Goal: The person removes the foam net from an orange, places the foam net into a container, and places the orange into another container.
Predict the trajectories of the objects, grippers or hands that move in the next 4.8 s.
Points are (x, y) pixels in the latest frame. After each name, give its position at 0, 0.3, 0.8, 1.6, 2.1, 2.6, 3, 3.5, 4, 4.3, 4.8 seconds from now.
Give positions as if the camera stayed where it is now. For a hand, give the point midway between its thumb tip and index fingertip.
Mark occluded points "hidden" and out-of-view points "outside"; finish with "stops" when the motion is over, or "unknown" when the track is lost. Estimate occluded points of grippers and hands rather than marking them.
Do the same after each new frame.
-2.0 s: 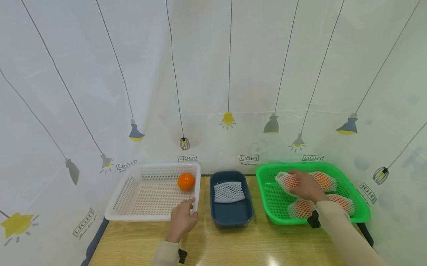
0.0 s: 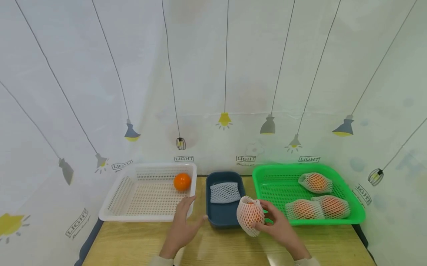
orange: (251, 215) (245, 224) (240, 236) (233, 249) (234, 250) (235, 252) (233, 254) (234, 253) (232, 254) stops
white foam net: (250, 216) (245, 225) (240, 236) (233, 248) (234, 248) (235, 250) (233, 251) stops
left hand: (203, 201) (212, 213) (221, 230) (230, 240) (230, 241) (230, 240) (227, 241) (229, 238) (230, 245) (229, 247) (227, 242)
right hand: (252, 207) (247, 216) (241, 227) (234, 240) stops

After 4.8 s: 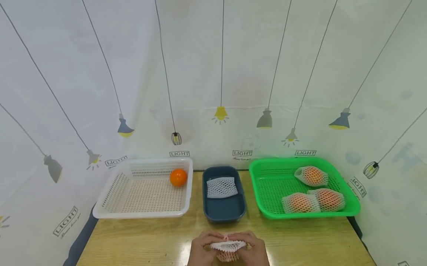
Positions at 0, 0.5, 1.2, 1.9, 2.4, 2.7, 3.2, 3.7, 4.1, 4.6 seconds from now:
white foam net: (228, 248) (227, 245) (227, 248) (227, 243) (228, 235) (230, 224) (225, 194) (219, 180) (215, 176) (214, 176)
right hand: (230, 235) (229, 233) (230, 236) (232, 234) (233, 227) (235, 216) (233, 190) (228, 176) (224, 173) (223, 175)

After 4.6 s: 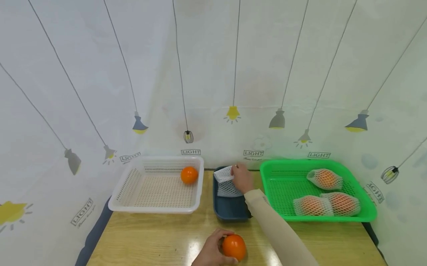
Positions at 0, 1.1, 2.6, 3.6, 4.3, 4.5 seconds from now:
orange: (234, 248) (231, 248) (191, 201) (184, 185) (188, 189) (188, 189)
left hand: (236, 240) (232, 240) (194, 196) (189, 182) (193, 187) (193, 187)
right hand: (233, 174) (229, 181) (209, 195) (200, 198) stops

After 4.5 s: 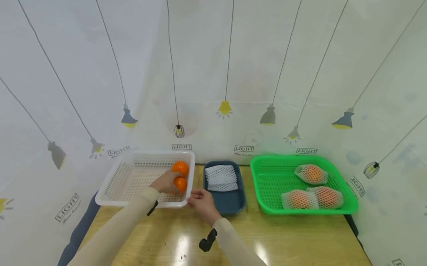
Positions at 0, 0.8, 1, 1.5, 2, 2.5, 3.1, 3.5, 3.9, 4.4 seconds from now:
left hand: (184, 182) (183, 177) (183, 173) (186, 169) (190, 180) (190, 192) stops
right hand: (191, 193) (191, 193) (191, 192) (193, 191) (206, 185) (227, 181) (253, 173) (272, 180) (284, 193) (288, 194)

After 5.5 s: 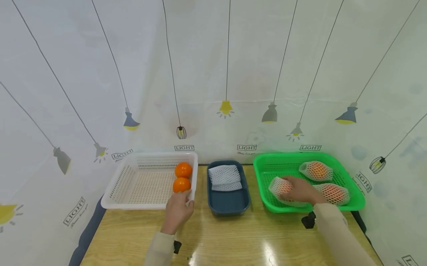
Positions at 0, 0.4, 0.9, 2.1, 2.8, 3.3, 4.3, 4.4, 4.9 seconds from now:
orange: (284, 188) (277, 189) (266, 194) (237, 225) (230, 235) stops
white foam net: (282, 188) (275, 189) (264, 194) (237, 227) (230, 237) stops
left hand: (195, 192) (194, 192) (194, 193) (209, 205) (227, 223) (228, 224) (227, 221) (227, 221) (227, 226)
right hand: (277, 185) (269, 183) (260, 187) (235, 216) (229, 224) stops

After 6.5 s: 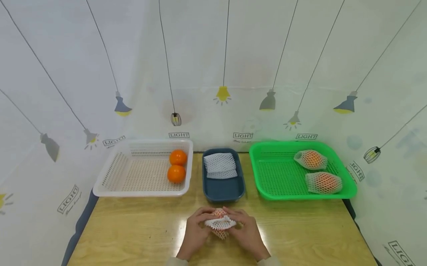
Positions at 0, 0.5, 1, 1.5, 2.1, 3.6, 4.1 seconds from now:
white foam net: (221, 223) (221, 223) (222, 222) (222, 218) (228, 187) (218, 185) (219, 187)
right hand: (223, 216) (224, 213) (227, 213) (228, 208) (233, 182) (221, 190) (219, 186)

